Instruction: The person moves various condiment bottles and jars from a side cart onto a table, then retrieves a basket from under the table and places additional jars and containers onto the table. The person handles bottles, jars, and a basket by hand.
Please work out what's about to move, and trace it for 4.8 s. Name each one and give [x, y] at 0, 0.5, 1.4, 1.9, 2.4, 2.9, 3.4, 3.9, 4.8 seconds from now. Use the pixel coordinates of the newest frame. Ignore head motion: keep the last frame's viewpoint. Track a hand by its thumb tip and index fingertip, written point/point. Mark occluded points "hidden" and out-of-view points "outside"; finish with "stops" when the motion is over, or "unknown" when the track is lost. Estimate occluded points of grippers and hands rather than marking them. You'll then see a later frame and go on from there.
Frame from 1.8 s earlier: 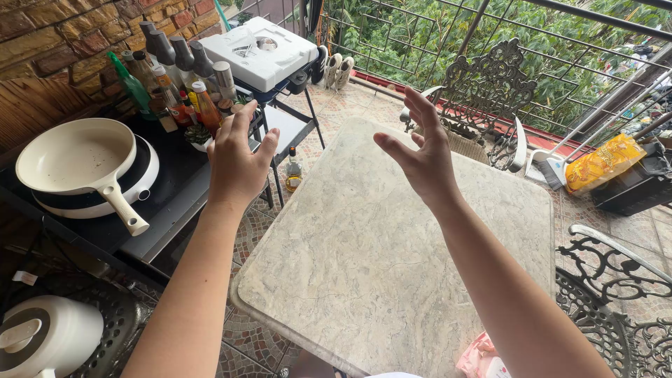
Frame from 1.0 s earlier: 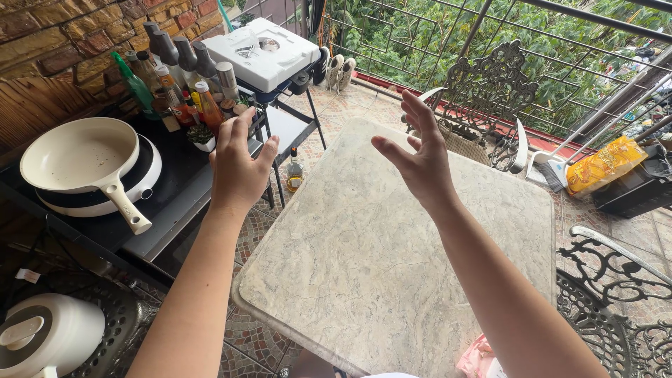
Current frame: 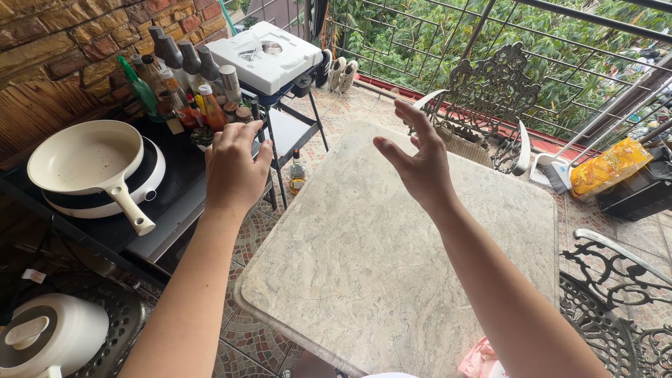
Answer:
orange-red sauce bottle with white cap: [213, 111] [213, 111] [213, 111] [213, 111] [213, 111] [213, 111] [229, 121] [227, 116] [354, 131]
left hand: [267, 141]/[261, 122] [231, 118]/[252, 115] [147, 52]/[180, 45] [140, 24]/[173, 27] [166, 38]/[185, 45] [219, 100]/[217, 100] [227, 134]/[230, 118] [221, 136]/[223, 116] [350, 151]/[360, 131]
right hand: [374, 142]/[397, 101] [421, 97]/[391, 90] [352, 48]/[327, 38] [333, 23]/[313, 20] [263, 21]/[249, 23] [225, 86]/[229, 88] [226, 125]/[234, 124] [224, 116]/[231, 110] [352, 134]/[357, 127]

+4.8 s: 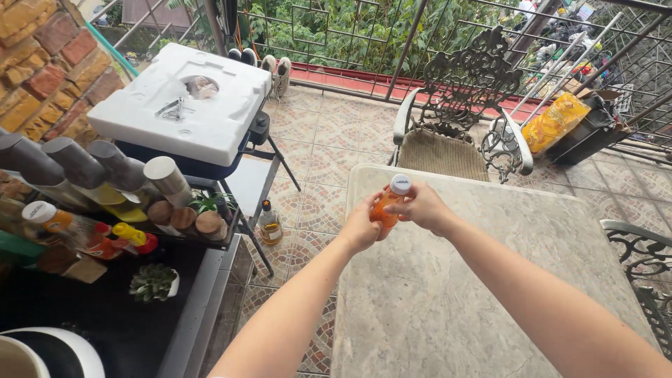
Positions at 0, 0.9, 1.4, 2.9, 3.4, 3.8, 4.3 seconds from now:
orange-red sauce bottle with white cap: [388, 206] [405, 219] [396, 228] stops
left hand: [378, 223]/[381, 192] [383, 242]/[392, 205] [361, 243]/[368, 203] [209, 250]/[200, 228] [187, 250]/[188, 236] [123, 254]/[118, 239] [109, 205]/[101, 181]
right hand: [387, 210]/[386, 194] [398, 219]/[404, 206] [418, 226]/[437, 209] [224, 240]/[229, 214] [231, 236]/[241, 218] [160, 246]/[160, 222] [185, 176]/[199, 156]

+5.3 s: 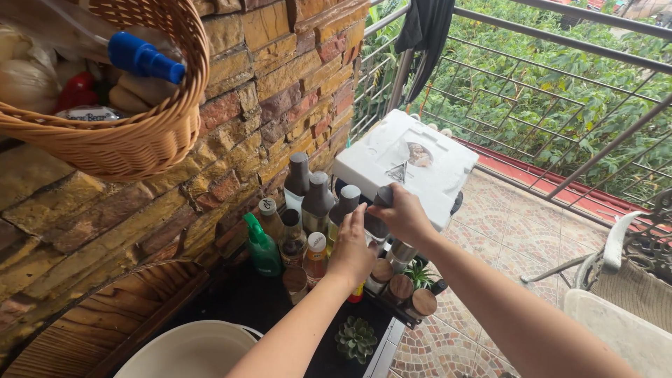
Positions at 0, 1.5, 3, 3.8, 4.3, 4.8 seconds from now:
gray-topped dispenser of amber liquid: [378, 220] outside outside stops
gray-topped dispenser of yellow oil: [344, 210] [344, 210] [344, 210] [355, 229] [363, 217] [504, 233]
left hand: [376, 243]/[362, 204] outside [456, 263]/[453, 226] [335, 239]/[328, 209] [356, 244]/[342, 212] [493, 276]/[458, 214]
right hand: [370, 210]/[384, 198] outside [461, 239]/[451, 216] [352, 211]/[370, 195] [366, 200]/[378, 191] [555, 208]/[543, 178]

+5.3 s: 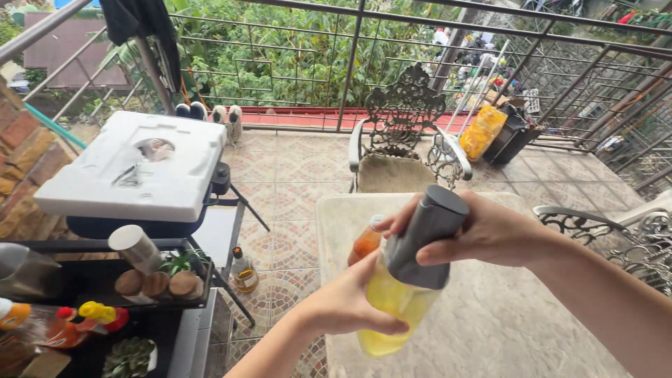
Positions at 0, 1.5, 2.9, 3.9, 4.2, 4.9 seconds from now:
gray-topped dispenser of amber liquid: hidden [415, 244] [399, 224] stops
gray-topped dispenser of yellow oil: [407, 275] [443, 241] [425, 216] [425, 224] stops
gray-topped dispenser of dark sauce: [26, 273] [26, 273] [26, 273] [26, 273] [33, 265] [46, 251]
left hand: [399, 329]/[408, 256] [414, 227]/[418, 206] [406, 195]/[409, 180] [231, 183]/[223, 153] [9, 228]/[1, 193] outside
right hand: [421, 259]/[398, 229] [448, 233]/[438, 214] [437, 200]/[429, 196] [317, 147]/[313, 137] [152, 205]/[143, 193] [36, 244]/[33, 205]

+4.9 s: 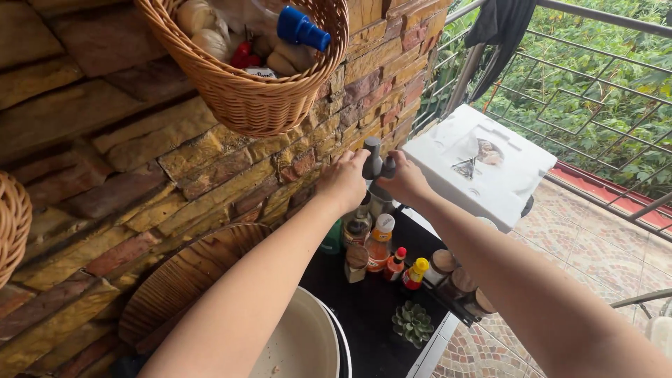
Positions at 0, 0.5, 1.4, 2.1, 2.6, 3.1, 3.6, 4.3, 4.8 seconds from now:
gray-topped dispenser of dark sauce: [382, 191] [397, 189] outside hidden outside outside outside outside outside
left hand: [358, 178]/[366, 152] [377, 186]/[383, 161] outside outside outside outside outside outside [502, 176]/[506, 154]
right hand: [381, 183]/[393, 155] [394, 182]/[407, 161] outside outside outside outside outside outside outside

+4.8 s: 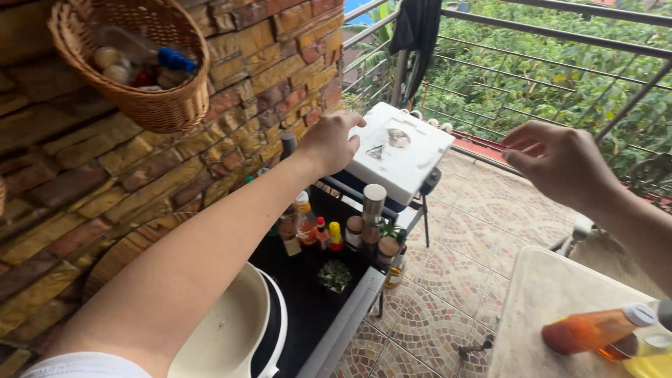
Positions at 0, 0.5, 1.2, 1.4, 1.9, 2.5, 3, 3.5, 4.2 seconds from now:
gray-topped dispenser of clear liquid: [288, 147] [288, 147] [301, 167] [300, 164] [305, 174] [344, 128] [562, 202] outside outside
left hand: [356, 139]/[361, 125] [270, 162]/[275, 152] [257, 171]/[266, 164] [254, 175]/[262, 165] [262, 174]/[268, 161] [346, 163]/[323, 121] [529, 254]/[529, 183] outside outside
right hand: [508, 155]/[508, 147] [321, 159]/[323, 152] [299, 153]/[309, 131] [299, 148]/[306, 128] [304, 164]/[313, 141] [350, 118]/[363, 85] [587, 173]/[630, 125] outside outside

